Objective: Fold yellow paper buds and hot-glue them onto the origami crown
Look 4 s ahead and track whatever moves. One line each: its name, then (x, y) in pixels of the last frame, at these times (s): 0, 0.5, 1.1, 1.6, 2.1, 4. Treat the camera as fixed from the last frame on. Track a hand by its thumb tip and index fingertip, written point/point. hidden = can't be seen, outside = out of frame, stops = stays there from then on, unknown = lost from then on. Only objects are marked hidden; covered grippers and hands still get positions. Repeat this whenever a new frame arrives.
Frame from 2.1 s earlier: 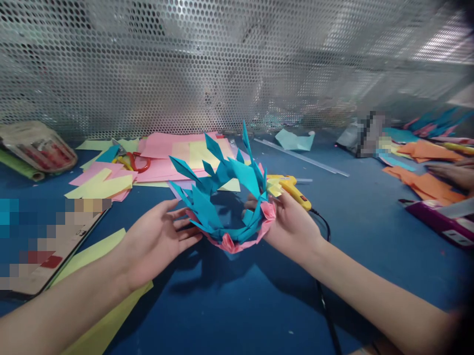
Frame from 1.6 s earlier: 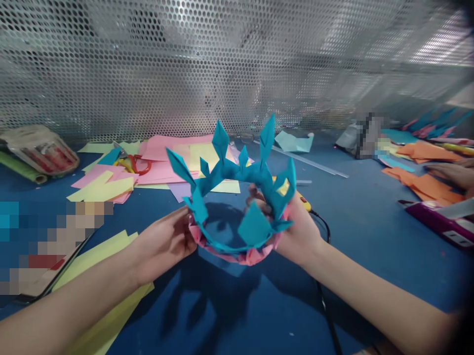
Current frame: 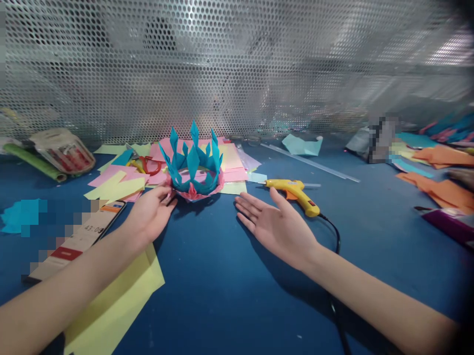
stack of yellow paper squares: (121, 296) (121, 296) (121, 296) (120, 296) hidden (129, 282)
left hand: (168, 171)/(172, 173) (138, 169)/(144, 165) (140, 295)/(138, 246) (117, 263)/(128, 245) unknown
right hand: (265, 187)/(239, 192) (261, 189)/(238, 191) (257, 195)/(238, 194) (256, 195)/(238, 195) (257, 194)/(237, 195) (225, 258)/(225, 266)

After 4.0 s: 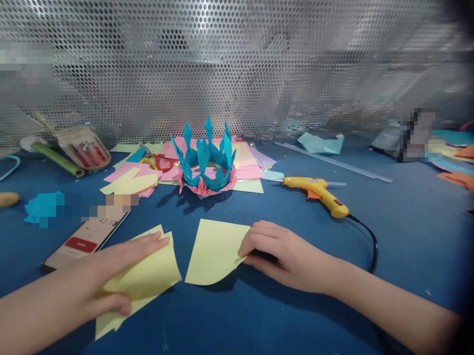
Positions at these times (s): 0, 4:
yellow origami paper square: (217, 250) (208, 258)
stack of yellow paper squares: (142, 276) (168, 237)
left hand: (128, 282)/(160, 240) (153, 179)/(155, 178)
right hand: (245, 255)/(245, 264) (244, 272)/(222, 270)

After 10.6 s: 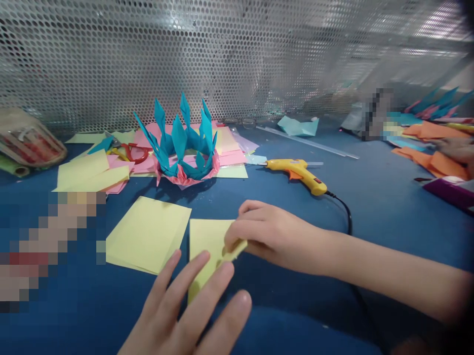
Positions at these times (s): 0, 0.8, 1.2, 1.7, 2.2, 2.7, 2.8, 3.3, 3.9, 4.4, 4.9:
yellow origami paper square: (210, 248) (228, 272) (226, 268) (221, 259) (223, 251) (218, 253) (218, 253) (218, 251) (220, 247) (223, 250) (226, 251)
left hand: (230, 325)/(247, 296) (225, 319)/(233, 308) unknown
right hand: (242, 237)/(232, 256) (265, 276)/(249, 282) (258, 296)/(244, 298) (251, 264)/(253, 281) (248, 248)/(254, 261) (244, 248)/(223, 252) (245, 248)/(222, 250) (245, 247)/(221, 247) (240, 251)/(227, 263) (265, 259)/(250, 269) (306, 270)/(274, 271)

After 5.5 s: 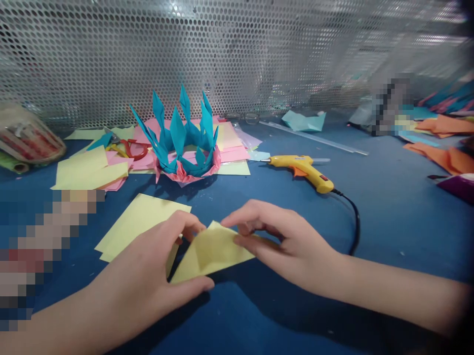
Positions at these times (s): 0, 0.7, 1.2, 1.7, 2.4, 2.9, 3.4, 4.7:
yellow origami paper square: (215, 251) (210, 215) (210, 232) (211, 240) (213, 235) (210, 244) (213, 249) (214, 254)
left hand: (202, 265)/(201, 238) (188, 215)/(187, 212) (201, 252)/(186, 220) (211, 245)/(196, 227) (204, 235)/(205, 240) (198, 235)/(209, 243) (201, 239)/(213, 241) (202, 242)/(207, 249)
right hand: (241, 234)/(222, 229) (230, 222)/(229, 214) (223, 240)/(227, 218) (219, 250)/(221, 226) (219, 240)/(219, 230) (215, 236)/(216, 236) (214, 240)/(209, 242) (218, 241)/(217, 244)

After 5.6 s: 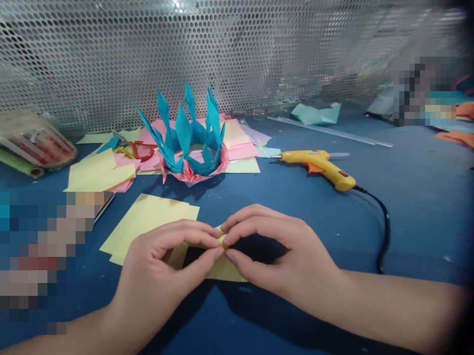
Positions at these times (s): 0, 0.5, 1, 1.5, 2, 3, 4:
yellow origami paper square: (223, 258) (222, 260) (223, 260) (222, 246) (222, 244) (216, 237) (221, 269)
left hand: (213, 247)/(223, 255) (214, 244)/(220, 240) (215, 248)/(220, 257) (220, 234)/(228, 242) (226, 245)/(221, 263) (219, 235)/(210, 254) (222, 244)/(215, 264)
right hand: (229, 251)/(223, 249) (227, 249)/(222, 239) (228, 251)/(227, 254) (225, 234)/(224, 245) (224, 237)/(226, 251) (223, 241)/(224, 261) (224, 255)/(228, 277)

